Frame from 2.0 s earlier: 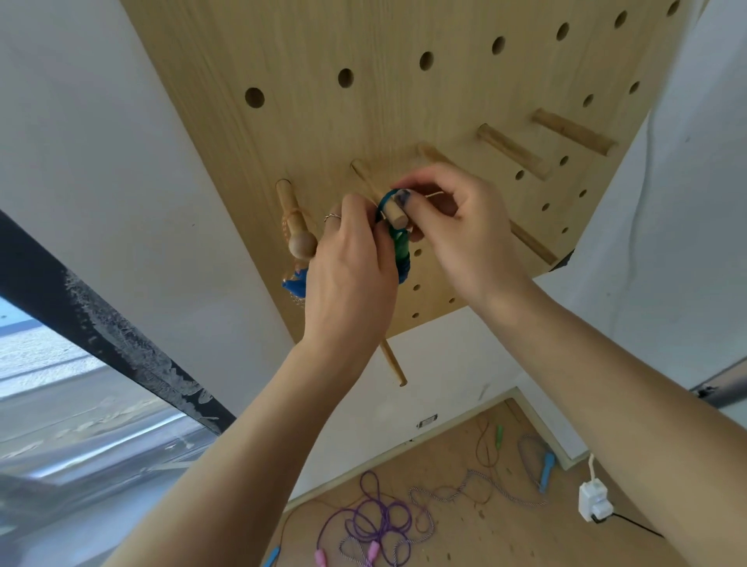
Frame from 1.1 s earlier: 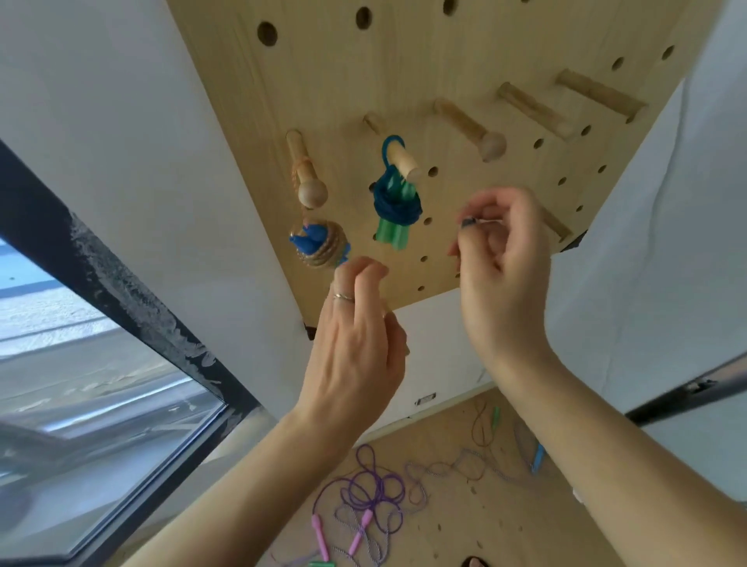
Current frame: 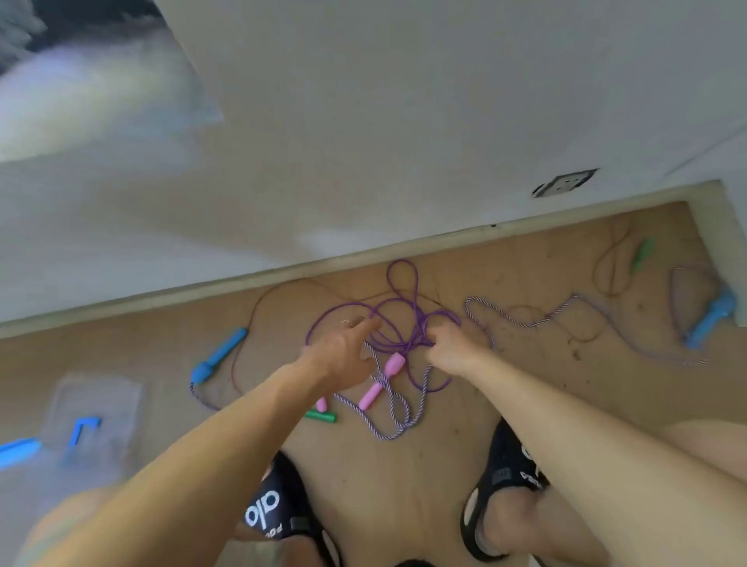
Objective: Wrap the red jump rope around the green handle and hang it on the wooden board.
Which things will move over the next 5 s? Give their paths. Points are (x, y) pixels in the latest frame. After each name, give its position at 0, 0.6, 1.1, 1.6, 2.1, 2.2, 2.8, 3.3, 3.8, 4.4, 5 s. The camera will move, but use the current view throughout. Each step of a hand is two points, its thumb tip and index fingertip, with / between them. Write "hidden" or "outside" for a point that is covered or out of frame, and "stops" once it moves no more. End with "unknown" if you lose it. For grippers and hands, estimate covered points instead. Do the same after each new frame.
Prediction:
red jump rope with green handles: (438, 302) (414, 293) (419, 294) (453, 338) (502, 310) (497, 292) (470, 266) (453, 238) (431, 271) (445, 253) (460, 288)
left hand: (369, 360)/(379, 318) (400, 345)/(391, 322) (389, 347)/(387, 306) (473, 368)/(481, 347) (467, 361)/(433, 391) (458, 354)/(421, 382) (417, 314)/(380, 337) (407, 285)/(368, 304) (437, 280)/(392, 314) (419, 297)/(371, 316) (443, 315)/(421, 348)
right hand: (430, 350)/(424, 352) (417, 326)/(422, 310) (424, 312)/(420, 311) (434, 329)/(454, 359) (605, 251)/(614, 266) (624, 232)/(630, 232) (576, 210)/(579, 214) (545, 189)/(554, 189) (430, 224)/(454, 238) (497, 217)/(513, 226) (490, 269)/(506, 284)

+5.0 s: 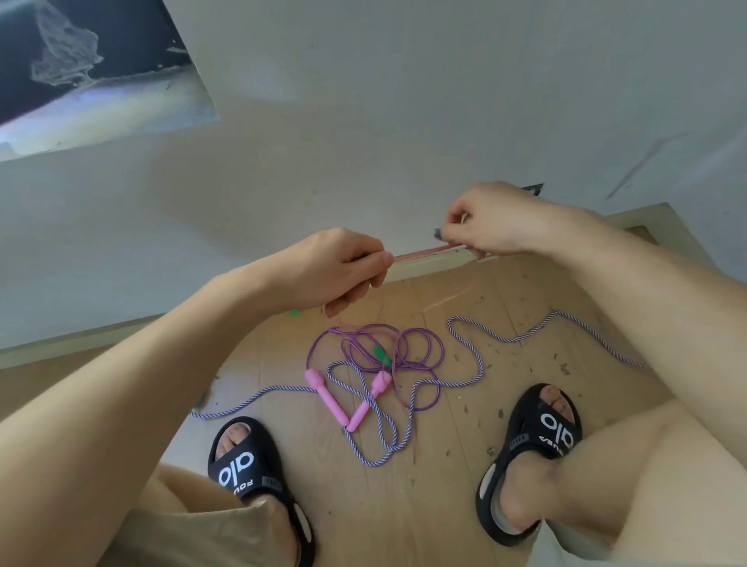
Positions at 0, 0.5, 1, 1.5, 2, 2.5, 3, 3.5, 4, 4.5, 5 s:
red jump rope with green handles: (414, 254) (421, 264) (450, 312) (449, 286) (436, 300) (378, 327) (396, 314) (409, 299) (418, 278) (424, 259) (415, 237)
left hand: (388, 252)/(373, 284) (403, 252)/(390, 284) (440, 259)/(426, 289) (417, 268)/(401, 293) (428, 266)/(410, 295) (447, 275)/(436, 306) (443, 282)/(433, 312) (429, 325)/(412, 322) (430, 312)/(404, 293) (421, 267)/(399, 254) (420, 250)/(389, 262)
right hand: (435, 231)/(453, 246) (435, 263)/(449, 267) (443, 305)/(427, 293) (540, 302)/(547, 302) (496, 287)/(500, 285) (445, 301)/(430, 289) (464, 293)/(454, 292) (453, 263)/(447, 284) (440, 255)/(453, 277) (441, 237)/(438, 256) (463, 208)/(463, 240)

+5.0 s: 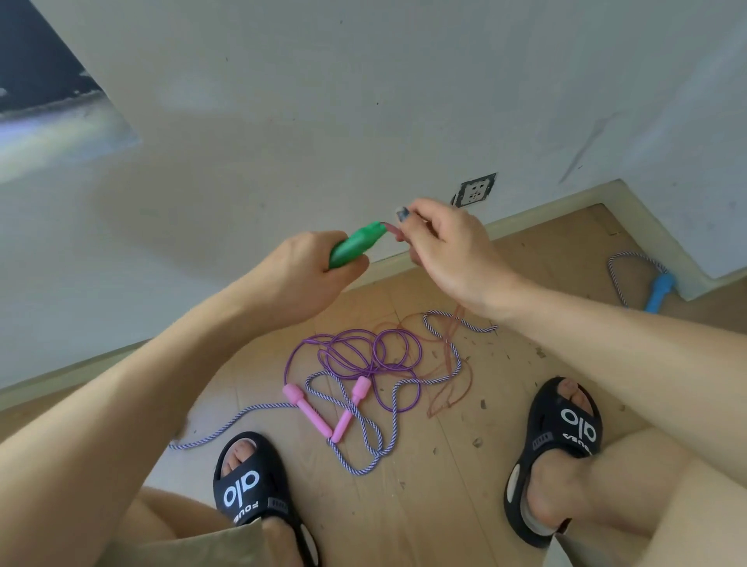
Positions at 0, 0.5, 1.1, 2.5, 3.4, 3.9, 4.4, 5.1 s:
red jump rope with green handles: (358, 244) (366, 255) (379, 309) (355, 267) (393, 305) (388, 302) (347, 284) (397, 324)
left hand: (365, 257)/(334, 272) (367, 267)/(350, 286) (405, 315)/(372, 285) (370, 269)/(345, 271) (413, 315)/(384, 302) (401, 323)/(387, 302) (329, 298)/(324, 303) (380, 341)/(361, 338)
right hand: (403, 210)/(408, 242) (404, 281)/(386, 275) (386, 309)/(411, 327) (372, 283)/(391, 313) (357, 258)/(402, 287) (349, 274)/(378, 312) (346, 304)/(392, 330) (356, 276)/(404, 299)

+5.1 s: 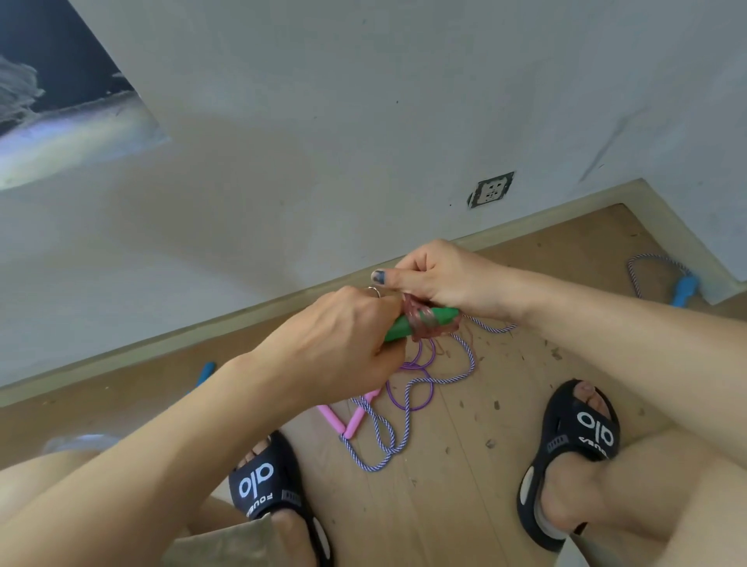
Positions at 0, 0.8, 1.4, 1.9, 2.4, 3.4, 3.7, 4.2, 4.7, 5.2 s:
red jump rope with green handles: (416, 320) (396, 306) (384, 312) (424, 321) (362, 295) (374, 300) (348, 318) (404, 354) (325, 256) (388, 356)
left hand: (398, 337)/(379, 333) (383, 319)/(362, 317) (364, 302)/(371, 291) (400, 325)/(387, 312) (324, 296)/(325, 291) (351, 314)/(343, 294) (327, 316)/(321, 306) (381, 347)/(371, 319) (329, 292)/(320, 286) (362, 366)/(367, 366)
right hand: (375, 272)/(422, 296) (394, 321)/(408, 342) (376, 285)/(423, 306) (381, 290)/(416, 312) (364, 338)/(390, 363) (369, 310)/(398, 346) (349, 316)/(407, 341) (354, 275)/(403, 297) (381, 303)/(411, 339) (351, 274)/(412, 287)

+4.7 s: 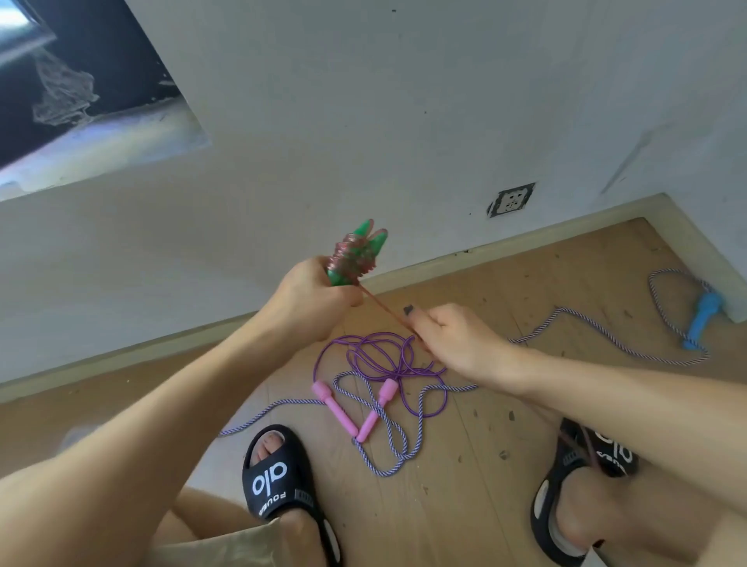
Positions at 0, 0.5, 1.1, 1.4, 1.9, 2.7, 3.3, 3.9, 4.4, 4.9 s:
red jump rope with green handles: (353, 257) (413, 357) (368, 274) (380, 315) (404, 302) (406, 341) (419, 347) (411, 312) (395, 303) (402, 306)
left hand: (355, 293)/(347, 286) (385, 366)/(390, 366) (372, 322)/(359, 311) (361, 343)/(369, 333) (411, 341)/(407, 331) (384, 355)/(396, 350) (437, 354)/(419, 348) (411, 297)/(408, 309) (392, 280)/(392, 306) (400, 279)/(399, 305)
right hand: (405, 306)/(434, 342) (380, 275)/(440, 289) (406, 291)/(448, 324) (390, 283)/(448, 303) (404, 288)/(434, 314) (386, 294)/(440, 308) (390, 301)/(426, 338) (412, 292)/(426, 306) (416, 276)/(420, 276) (425, 283)/(431, 273)

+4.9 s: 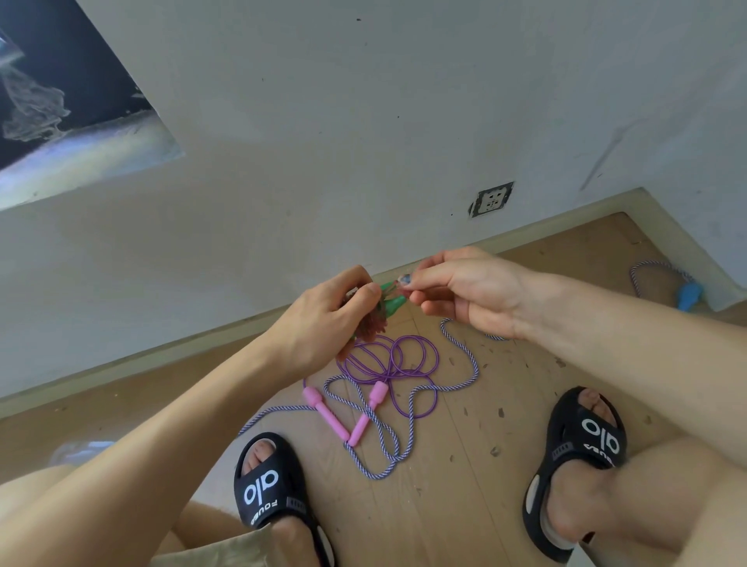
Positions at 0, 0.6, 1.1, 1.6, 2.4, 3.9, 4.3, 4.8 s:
red jump rope with green handles: (378, 307) (379, 303) (380, 304) (381, 305) (374, 306) (375, 292) (374, 295) (387, 278)
left hand: (375, 282)/(375, 307) (375, 281)/(371, 303) (379, 282)/(374, 303) (378, 281)/(376, 304) (373, 276)/(370, 302) (369, 273)/(367, 290) (371, 280)/(366, 293) (380, 252)/(393, 266)
right hand: (400, 284)/(406, 274) (398, 287)/(393, 280) (401, 287)/(398, 278) (402, 285)/(402, 276) (388, 288)/(390, 295) (389, 294)/(385, 289) (391, 276)/(397, 272) (423, 196)/(423, 203)

